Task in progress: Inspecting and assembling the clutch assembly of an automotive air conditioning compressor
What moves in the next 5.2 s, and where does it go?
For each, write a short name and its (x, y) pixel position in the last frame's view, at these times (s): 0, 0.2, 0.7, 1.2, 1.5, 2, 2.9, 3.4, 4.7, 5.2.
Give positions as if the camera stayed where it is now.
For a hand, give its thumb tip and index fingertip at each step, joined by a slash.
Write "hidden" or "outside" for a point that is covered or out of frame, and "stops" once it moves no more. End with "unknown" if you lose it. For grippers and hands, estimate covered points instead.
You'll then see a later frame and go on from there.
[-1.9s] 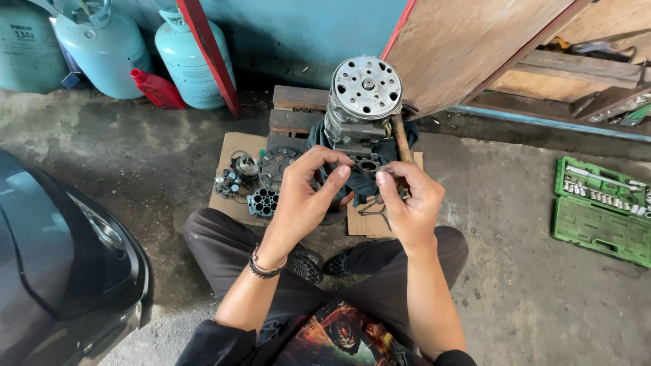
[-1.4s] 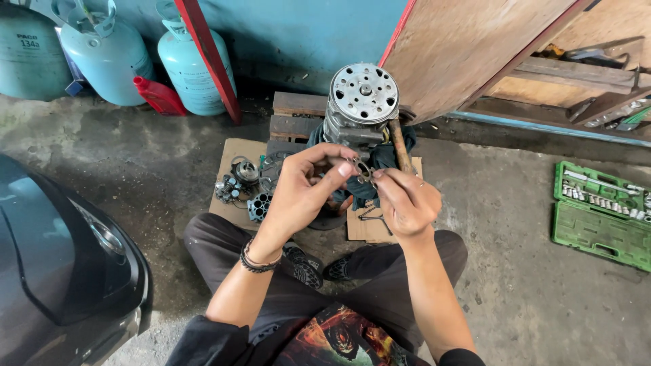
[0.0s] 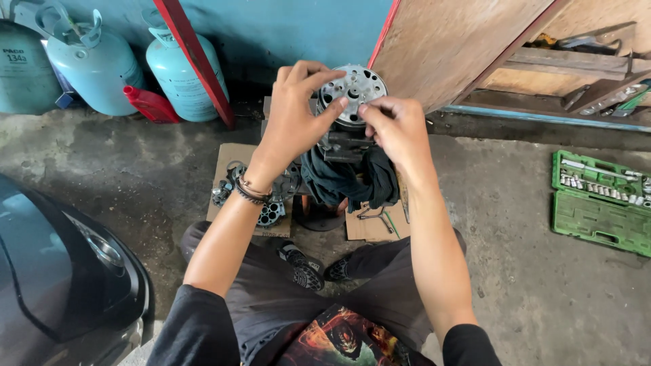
dark round perforated gasket: (289, 181) (289, 181) (289, 181) (289, 181) (289, 181) (289, 181) (289, 181) (289, 181) (289, 181) (270, 174)
left hand: (344, 101)/(343, 77) (349, 111)/(340, 80) (346, 103)/(342, 85) (349, 105)/(342, 85) (349, 104)/(345, 85) (350, 105)/(346, 86) (337, 99)/(335, 70) (348, 118)/(333, 78) (255, 165)/(251, 153) (243, 174)/(248, 176)
right hand: (363, 110)/(357, 116) (367, 104)/(361, 108) (365, 111)/(368, 116) (379, 122)/(378, 107) (374, 115)/(372, 101) (370, 114)/(370, 100) (392, 119)/(393, 104) (367, 124)/(370, 109) (413, 164)/(410, 153) (382, 192)/(378, 186)

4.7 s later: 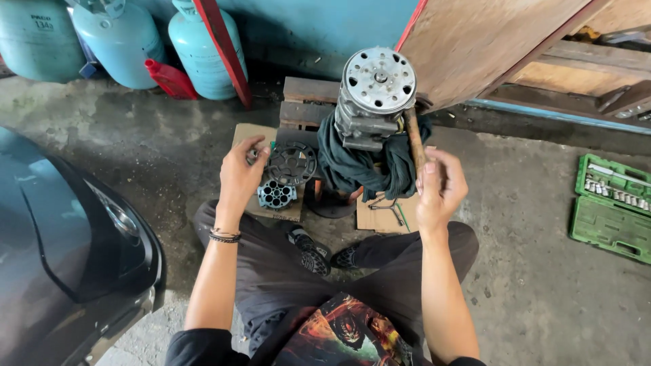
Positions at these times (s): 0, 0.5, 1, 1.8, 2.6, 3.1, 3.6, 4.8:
dark round perforated gasket: (292, 163) (284, 164) (348, 199) (325, 214) (345, 205) (339, 212) (339, 204) (348, 219)
dark green rag: (371, 171) (371, 171) (371, 171) (395, 171) (371, 178) stops
left hand: (269, 153)/(265, 141) (256, 162)/(261, 164) (319, 200)/(317, 190) (267, 202)/(308, 173) (307, 200)/(348, 183) (319, 201)/(349, 175) (296, 201)/(332, 166) (332, 217)/(350, 177)
right hand: (430, 162)/(427, 150) (396, 189)/(392, 182) (358, 204)/(352, 205) (403, 171)/(407, 169) (334, 209)/(340, 204) (350, 185)/(355, 183) (336, 220)/(340, 215) (332, 208)/(340, 204)

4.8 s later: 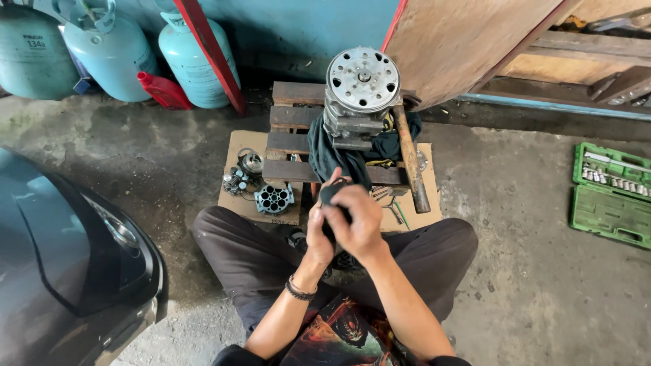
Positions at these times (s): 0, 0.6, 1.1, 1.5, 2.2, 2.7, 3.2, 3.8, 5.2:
dark round perforated gasket: (328, 211) (309, 201) (309, 194) (314, 194) (327, 196) (321, 187) (318, 209) (326, 186) (302, 195)
left hand: (321, 213)/(338, 172) (279, 204)/(309, 162) (278, 199)/(311, 160) (279, 198)/(313, 162) (293, 189)/(308, 166) (284, 188)/(309, 153) (306, 193)/(326, 167) (298, 195)/(330, 162) (271, 199)/(293, 167)
right hand: (320, 204)/(328, 199) (335, 196)/(340, 192) (332, 195)/(335, 192) (324, 214)/(327, 210) (362, 185)/(349, 173) (308, 225)/(309, 202) (320, 192)/(330, 178) (308, 208)/(308, 196) (324, 217)/(323, 205)

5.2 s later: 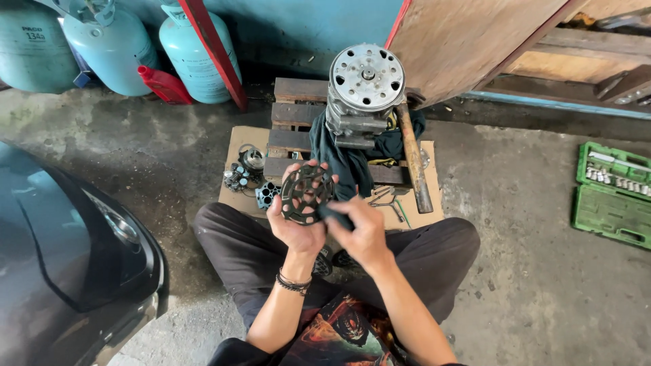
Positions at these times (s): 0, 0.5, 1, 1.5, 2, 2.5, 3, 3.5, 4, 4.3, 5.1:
dark round perforated gasket: (306, 194) (311, 196) (317, 199) (319, 205) (318, 204) (317, 201) (319, 209) (316, 208) (309, 189) (322, 183) (307, 190)
left hand: (275, 198)/(298, 165) (278, 196)/(300, 165) (296, 198)/(322, 163) (310, 204)/(325, 171) (311, 206)/(326, 173) (297, 197)/(326, 167) (308, 193)/(333, 169) (310, 191)/(333, 169) (278, 178)/(316, 153) (290, 179)/(323, 149) (273, 187)/(302, 152)
right hand: (327, 217)/(326, 205) (338, 197)/(344, 187) (331, 183)/(333, 174) (332, 189)/(332, 182) (331, 192)/(330, 183) (340, 185)/(337, 179) (324, 191)/(318, 189) (321, 196)/(313, 194) (340, 191)/(340, 182) (304, 210)/(302, 203) (315, 218)/(312, 210)

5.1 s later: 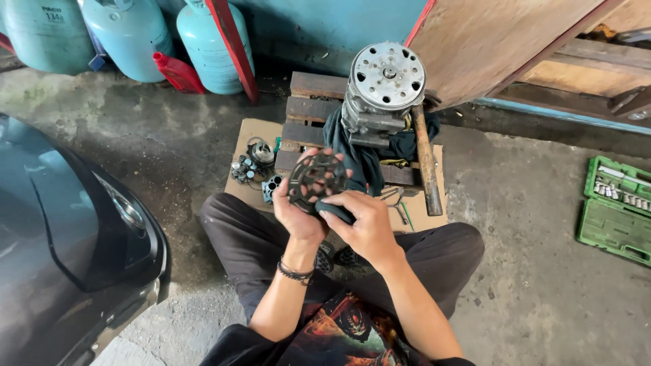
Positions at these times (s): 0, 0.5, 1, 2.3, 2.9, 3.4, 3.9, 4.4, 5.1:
dark round perforated gasket: (317, 183) (306, 182) (308, 185) (319, 181) (319, 189) (339, 184) (326, 193) (324, 186) (325, 186)
left hand: (284, 178)/(314, 145) (269, 180)/(297, 146) (274, 179)/(304, 148) (288, 188)/(317, 153) (302, 192)/(323, 155) (311, 192)/(317, 144) (284, 184)/(337, 155) (288, 185)/(332, 155) (296, 187)/(342, 160)
right hand: (324, 212)/(322, 203) (331, 211)/(330, 204) (338, 195)/(335, 189) (311, 204)/(312, 198) (339, 195)/(337, 182) (361, 189)/(358, 178) (354, 191)/(353, 181) (318, 216)/(316, 206) (326, 202)/(326, 196)

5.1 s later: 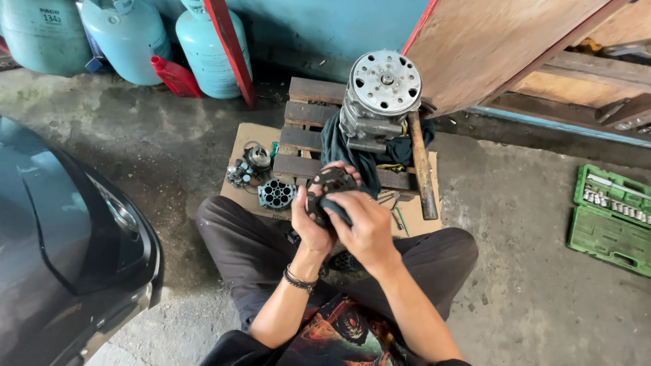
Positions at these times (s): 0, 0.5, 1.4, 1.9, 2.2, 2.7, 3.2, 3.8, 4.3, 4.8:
dark round perforated gasket: (328, 189) (334, 187) (334, 203) (330, 209) (333, 205) (333, 201) (319, 194) (318, 193) (321, 190) (330, 191)
left hand: (299, 189)/(345, 163) (302, 185)/(352, 164) (312, 188)/(340, 171) (317, 182)/(350, 173) (315, 187)/(344, 174) (304, 192)/(339, 162) (289, 192)/(324, 158) (281, 191)/(316, 158) (289, 188)/(320, 158) (297, 193)/(328, 163)
right hand: (329, 205)/(329, 198) (325, 204)/(325, 195) (350, 173)/(351, 167) (335, 186)/(339, 179) (342, 181)/(345, 175) (350, 184)/(350, 177) (345, 195)/(346, 188) (332, 220)/(329, 211) (324, 222)/(322, 214) (321, 225)/(319, 217)

